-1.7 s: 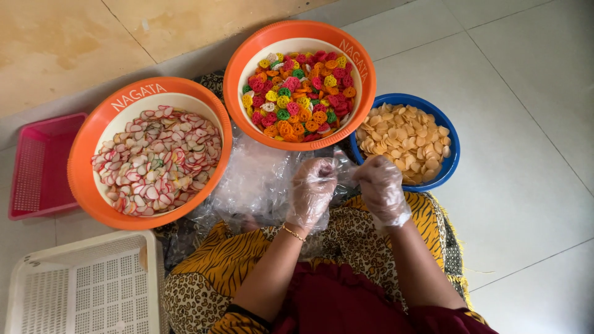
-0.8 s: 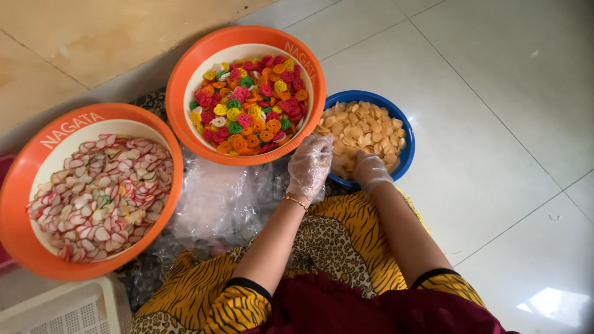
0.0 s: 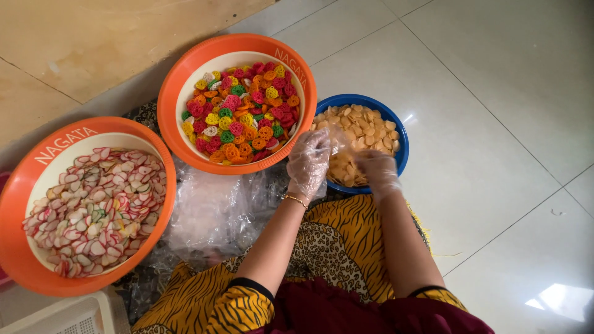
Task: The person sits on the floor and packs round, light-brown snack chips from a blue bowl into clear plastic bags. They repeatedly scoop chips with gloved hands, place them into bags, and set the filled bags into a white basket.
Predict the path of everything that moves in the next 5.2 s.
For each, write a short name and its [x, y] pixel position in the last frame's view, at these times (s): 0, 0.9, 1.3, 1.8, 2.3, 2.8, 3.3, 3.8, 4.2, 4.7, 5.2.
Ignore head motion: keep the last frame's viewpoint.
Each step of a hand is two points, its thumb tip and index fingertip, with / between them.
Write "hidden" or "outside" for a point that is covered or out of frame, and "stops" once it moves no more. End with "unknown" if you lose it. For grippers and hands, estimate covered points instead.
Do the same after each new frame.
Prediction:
left hand: [329, 138]/[325, 136] [339, 155]/[340, 147] [339, 157]/[341, 146] [336, 149]/[334, 144] [326, 144]/[327, 136] [326, 143]/[327, 139] [333, 150]/[333, 140] stops
right hand: [353, 161]/[355, 154] [354, 152]/[354, 153] [348, 149]/[342, 142] [353, 143]/[342, 136] [331, 175]/[347, 150] [353, 171]/[361, 165] [351, 150]/[352, 134] [340, 150]/[344, 143] [341, 150]/[344, 141] [347, 151]/[344, 141] [344, 151]/[336, 141]

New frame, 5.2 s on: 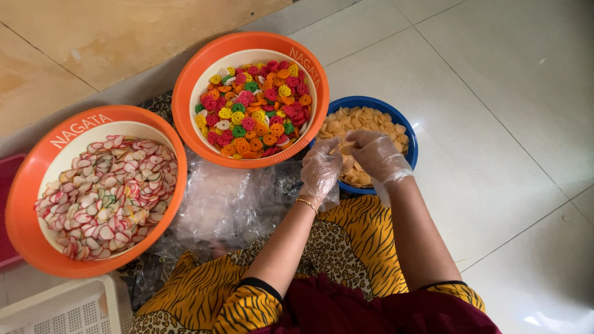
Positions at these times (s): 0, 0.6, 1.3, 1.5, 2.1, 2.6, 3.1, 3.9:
clear plastic bag for light-brown chips: [342, 152] [336, 155] [314, 166] [309, 169] [312, 173] [326, 172] [330, 173] [320, 176]
left hand: [338, 151]/[339, 139] [322, 147]/[313, 147] [296, 152]/[308, 162] [288, 154]/[307, 161] [291, 164]/[305, 169] [304, 160]/[320, 170] [311, 161]/[325, 167] [300, 163]/[319, 171]
right hand: [348, 152]/[340, 142] [347, 148]/[337, 147] [355, 157]/[356, 137] [355, 156]/[361, 148] [357, 168]/[360, 163] [354, 155]/[358, 142] [342, 160]/[347, 156] [366, 141]/[376, 132]

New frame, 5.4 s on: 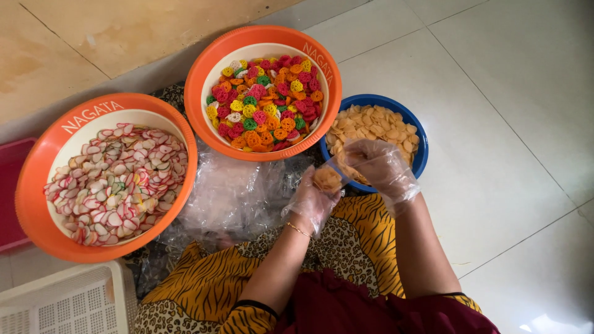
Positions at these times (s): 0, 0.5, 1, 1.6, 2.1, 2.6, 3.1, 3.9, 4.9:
left hand: [312, 164]/[327, 173] [308, 159]/[324, 168] [299, 165]/[317, 169] [301, 164]/[317, 169] [308, 163]/[323, 171] [311, 162]/[330, 168] [313, 163]/[330, 171] [316, 161]/[332, 169] [317, 162]/[333, 161]
right hand: [341, 160]/[341, 151] [365, 137]/[365, 135] [335, 171]/[344, 145] [371, 147]/[374, 149] [364, 149]/[366, 143] [360, 164]/[346, 157] [351, 165]/[347, 160] [346, 160]/[338, 155] [361, 131]/[358, 127]

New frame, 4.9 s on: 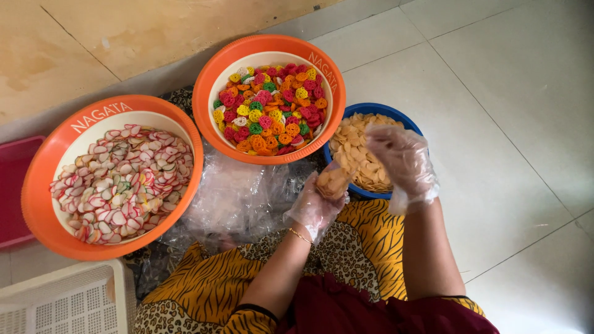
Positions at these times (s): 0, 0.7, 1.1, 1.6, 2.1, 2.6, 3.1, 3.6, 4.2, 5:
left hand: [320, 169]/[335, 169] [323, 174]/[332, 164] [320, 175]/[328, 171] [321, 171]/[330, 169] [323, 167]/[344, 167] [324, 169]/[340, 176] [322, 170]/[338, 178] [310, 168]/[326, 174] [308, 168]/[324, 173] [316, 166]/[331, 174]
right hand: [365, 140]/[362, 136] [374, 195]/[372, 181] [374, 154]/[382, 153] [383, 141]/[386, 138] [358, 162]/[353, 157] [359, 160]/[352, 154] [358, 158]/[348, 150] [346, 180]/[359, 165] [378, 157]/[376, 153] [349, 172]/[342, 166]

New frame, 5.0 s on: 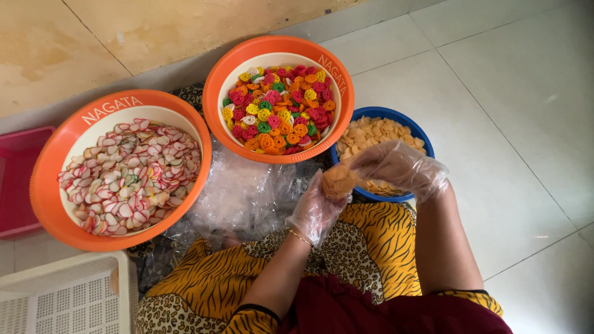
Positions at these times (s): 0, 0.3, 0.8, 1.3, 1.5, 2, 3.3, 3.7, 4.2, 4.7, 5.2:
left hand: [321, 165]/[336, 174] [320, 163]/[332, 176] [323, 165]/[336, 177] [330, 172]/[339, 163] [325, 177]/[331, 170] [329, 180]/[330, 178] [339, 187]/[341, 182] [337, 188]/[337, 186] [324, 189]/[328, 173] stops
right hand: [355, 172]/[348, 166] [363, 159]/[355, 153] [359, 157]/[348, 154] [387, 141]/[386, 136] [359, 176]/[366, 166] [354, 182]/[362, 177] [360, 174]/[363, 172] [355, 175]/[353, 175] [370, 144]/[375, 143] [357, 176]/[362, 174] [387, 156]/[393, 155]

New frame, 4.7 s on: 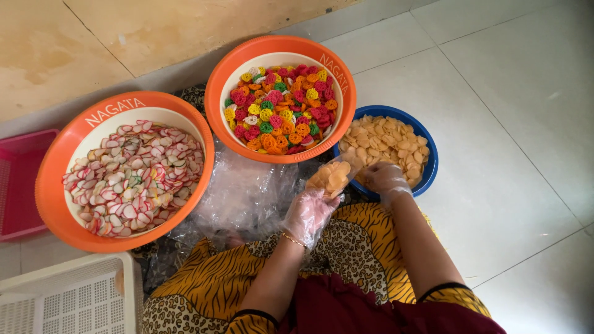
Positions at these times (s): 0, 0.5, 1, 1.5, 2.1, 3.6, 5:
clear plastic bag for light-brown chips: [334, 175] [337, 176] [341, 178] [342, 176] [340, 177] [336, 185] [263, 181]
left hand: [324, 187]/[329, 172] [326, 189]/[332, 172] [337, 185]/[344, 178] [333, 185]/[338, 180] [334, 185]/[339, 182] [334, 169]/[332, 162] [273, 185]/[271, 189]
right hand: [359, 176]/[364, 174] [389, 156]/[396, 155] [361, 166]/[362, 165] [366, 165]/[364, 159] [368, 152]/[365, 143] [339, 181]/[335, 170] [269, 167]/[273, 162]

